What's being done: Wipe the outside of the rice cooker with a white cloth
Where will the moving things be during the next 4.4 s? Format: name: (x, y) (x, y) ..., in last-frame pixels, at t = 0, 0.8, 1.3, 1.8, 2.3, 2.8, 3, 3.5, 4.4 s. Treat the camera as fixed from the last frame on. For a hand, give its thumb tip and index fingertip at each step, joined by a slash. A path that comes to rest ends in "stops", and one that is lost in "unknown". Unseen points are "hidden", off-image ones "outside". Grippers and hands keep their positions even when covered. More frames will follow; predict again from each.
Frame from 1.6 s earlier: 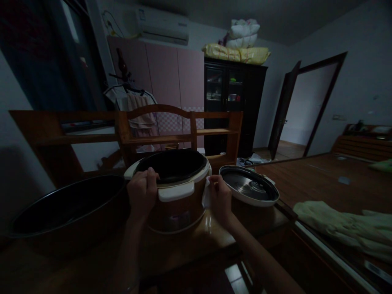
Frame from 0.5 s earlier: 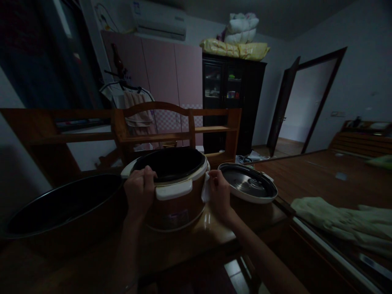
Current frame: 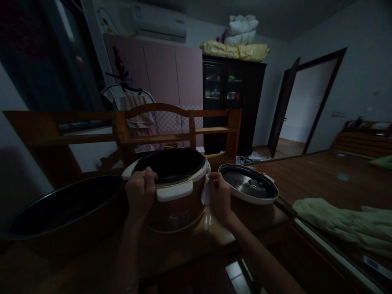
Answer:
white cloth: (206, 192) (206, 188) (206, 190) (206, 190) (206, 189) (206, 186) (195, 212) (199, 213) (201, 206)
right hand: (210, 177)/(208, 178) (211, 177)/(208, 177) (211, 177)/(209, 177) (211, 175)/(208, 177) (211, 176)/(209, 177) (212, 174)/(210, 173) (204, 198)/(202, 197) (207, 205)/(208, 196) (205, 196)/(206, 177)

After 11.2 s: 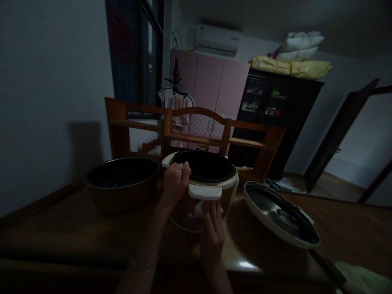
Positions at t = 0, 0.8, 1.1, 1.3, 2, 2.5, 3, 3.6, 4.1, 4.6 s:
white cloth: (200, 210) (215, 213) (203, 212) (217, 211) (226, 214) (222, 220) (231, 206) (232, 206) (231, 207) (233, 199)
right hand: (209, 222)/(205, 206) (223, 232)/(223, 206) (211, 231)/(210, 208) (222, 226)/(226, 203) (224, 229)/(231, 207) (225, 233)/(230, 212) (225, 224)/(231, 201) (229, 214)/(224, 213) (230, 212)/(223, 214) (230, 213)/(232, 195)

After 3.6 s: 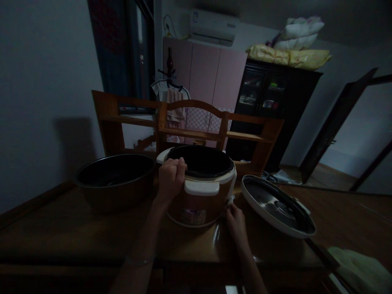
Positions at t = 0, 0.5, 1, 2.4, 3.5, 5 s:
white cloth: (230, 201) (229, 202) (231, 194) (199, 233) (219, 228) (204, 237)
right hand: (227, 209)/(222, 208) (228, 206)/(221, 209) (228, 208)/(230, 190) (203, 253)/(202, 228) (223, 242)/(222, 224) (214, 252)/(205, 233)

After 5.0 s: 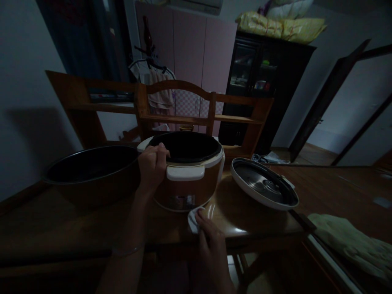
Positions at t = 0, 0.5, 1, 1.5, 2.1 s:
right hand: (204, 232)/(194, 216) (204, 228)/(202, 205) stops

